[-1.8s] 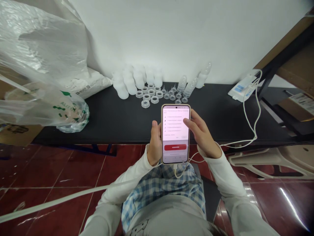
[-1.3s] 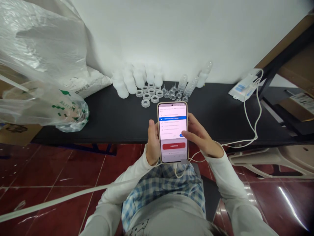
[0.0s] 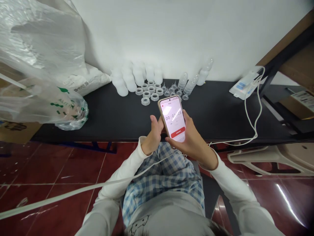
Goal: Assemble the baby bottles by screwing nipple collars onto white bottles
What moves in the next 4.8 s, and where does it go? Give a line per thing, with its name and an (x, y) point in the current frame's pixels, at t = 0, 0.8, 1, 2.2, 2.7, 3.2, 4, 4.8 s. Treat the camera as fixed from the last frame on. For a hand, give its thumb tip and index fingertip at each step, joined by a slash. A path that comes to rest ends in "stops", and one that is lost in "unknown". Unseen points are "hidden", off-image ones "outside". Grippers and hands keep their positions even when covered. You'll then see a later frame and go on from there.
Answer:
smartphone: (173, 120) (184, 114) (192, 114) (210, 121) (236, 109) (244, 112) (246, 110) (246, 110)
clear collar with nipple: (146, 101) (146, 101) (146, 101) (148, 103) (151, 103) (155, 104) (166, 89) (164, 95)
left hand: (152, 111)/(171, 111) (147, 100)/(139, 92) (148, 101)/(138, 88) (152, 105)/(150, 100) (156, 106)/(154, 101) (158, 108)/(160, 99) (168, 96)/(168, 87) (134, 79)/(120, 68)
right hand: (165, 138)/(180, 108) (178, 128)/(195, 105) (185, 128)/(203, 107) (205, 128)/(217, 112) (226, 108)/(238, 107) (227, 105)/(236, 103) (169, 90)/(171, 89) (165, 99)/(163, 95)

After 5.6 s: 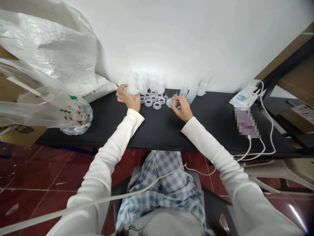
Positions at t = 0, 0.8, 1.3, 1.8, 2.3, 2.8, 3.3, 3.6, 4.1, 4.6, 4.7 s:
clear collar with nipple: (171, 103) (169, 104) (170, 109) (171, 106) (171, 109) (173, 109) (173, 108) (173, 106) (170, 99) (169, 102) (169, 102)
white baby bottle: (132, 90) (158, 106) (158, 111) (160, 109) (160, 109) (163, 109) (163, 108) (163, 107) (160, 101) stops
left hand: (137, 96)/(129, 86) (159, 110)/(161, 101) (159, 106)/(159, 109) (160, 103)/(161, 106) (162, 111)/(164, 104) (165, 113)/(167, 103) (165, 113)/(165, 102) (166, 112)/(165, 101) (162, 106)/(160, 95) stops
right hand: (171, 103)/(171, 100) (173, 106)/(169, 107) (171, 105)/(168, 108) (168, 113)/(167, 100) (168, 108)/(170, 107) (172, 104)/(172, 109) (167, 111)/(169, 105) (169, 108)/(170, 102) (189, 97)/(190, 98) (194, 93)/(197, 86) (196, 91)/(199, 85)

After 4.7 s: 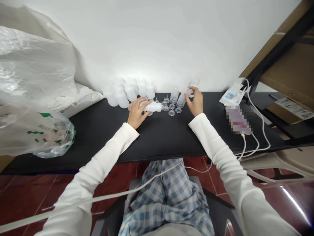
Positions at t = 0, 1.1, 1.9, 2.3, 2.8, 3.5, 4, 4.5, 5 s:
clear collar with nipple: (160, 107) (158, 114) (163, 117) (162, 114) (163, 110) (163, 111) (167, 106) (207, 87) (203, 86)
white baby bottle: (150, 106) (146, 116) (153, 118) (153, 116) (153, 111) (153, 112) (162, 117) (200, 95) (197, 96)
clear bottle cap: (190, 92) (164, 113) (165, 114) (166, 114) (167, 110) (168, 110) (169, 103) (209, 84) (205, 83)
left hand: (151, 110)/(151, 101) (147, 108)/(146, 118) (152, 112)/(155, 113) (150, 107)/(155, 110) (149, 108)/(155, 104) (150, 110)/(154, 105) (155, 113)/(159, 109) (150, 110)/(151, 104) (155, 114)/(152, 109)
right hand: (186, 93)/(188, 87) (163, 119)/(162, 114) unknown

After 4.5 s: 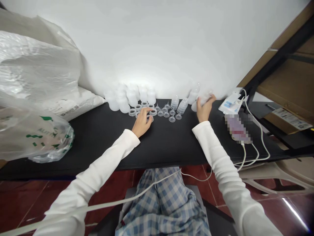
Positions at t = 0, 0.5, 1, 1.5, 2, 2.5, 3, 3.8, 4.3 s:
clear collar ring: hidden (151, 120) (151, 119) (150, 116) (157, 115) (159, 116) (160, 118) stops
clear silicone nipple: (172, 119) (172, 119) (172, 118) (172, 118) (163, 118) (161, 119) (163, 119) (162, 119) (161, 121)
left hand: (151, 116)/(152, 110) (155, 120)/(153, 115) (152, 115)/(153, 116) (148, 109)/(153, 114) (157, 119)/(157, 111) (158, 118)/(160, 110) (160, 120)/(162, 112) (161, 120)/(163, 115) (163, 120)/(159, 119)
right hand: (199, 99)/(209, 92) (195, 101)/(211, 92) (172, 119)/(170, 118) (171, 121)/(171, 118) (162, 121)/(163, 112) (161, 121)/(160, 115) (164, 116)/(165, 119) (161, 118)/(163, 116) (160, 119)/(164, 118)

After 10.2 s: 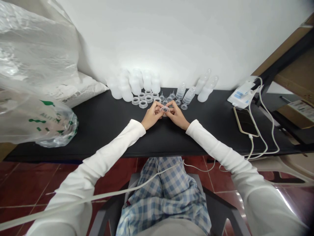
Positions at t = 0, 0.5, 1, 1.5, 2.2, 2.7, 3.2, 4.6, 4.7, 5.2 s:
clear collar ring: (165, 110) (164, 111) (162, 107) (167, 103) (169, 109) (170, 104) (166, 106) (166, 108) (166, 108) (169, 112)
clear silicone nipple: (165, 110) (165, 111) (165, 106) (170, 104) (172, 107) (173, 104) (171, 105) (171, 108) (171, 107) hidden
white baby bottle: (126, 91) (126, 91) (126, 91) (126, 91) (124, 88) (146, 93) (153, 108) (153, 110) (153, 110) (155, 112)
left hand: (168, 110)/(161, 109) (167, 111)/(161, 110) (163, 105)/(160, 103) (143, 101)/(140, 92) (131, 97)/(119, 91) (143, 100)/(141, 89) (152, 112)/(155, 103) (151, 107)/(153, 106) (151, 107)/(153, 106) (153, 110)/(156, 108)
right hand: (162, 111)/(166, 108) (162, 110)/(166, 111) (171, 102)/(168, 102) (166, 108)/(171, 103) (168, 110)/(173, 105) (172, 101)/(172, 101) (168, 109)/(169, 104) (166, 114)/(170, 106) (166, 114)/(169, 106) (169, 105)/(171, 113)

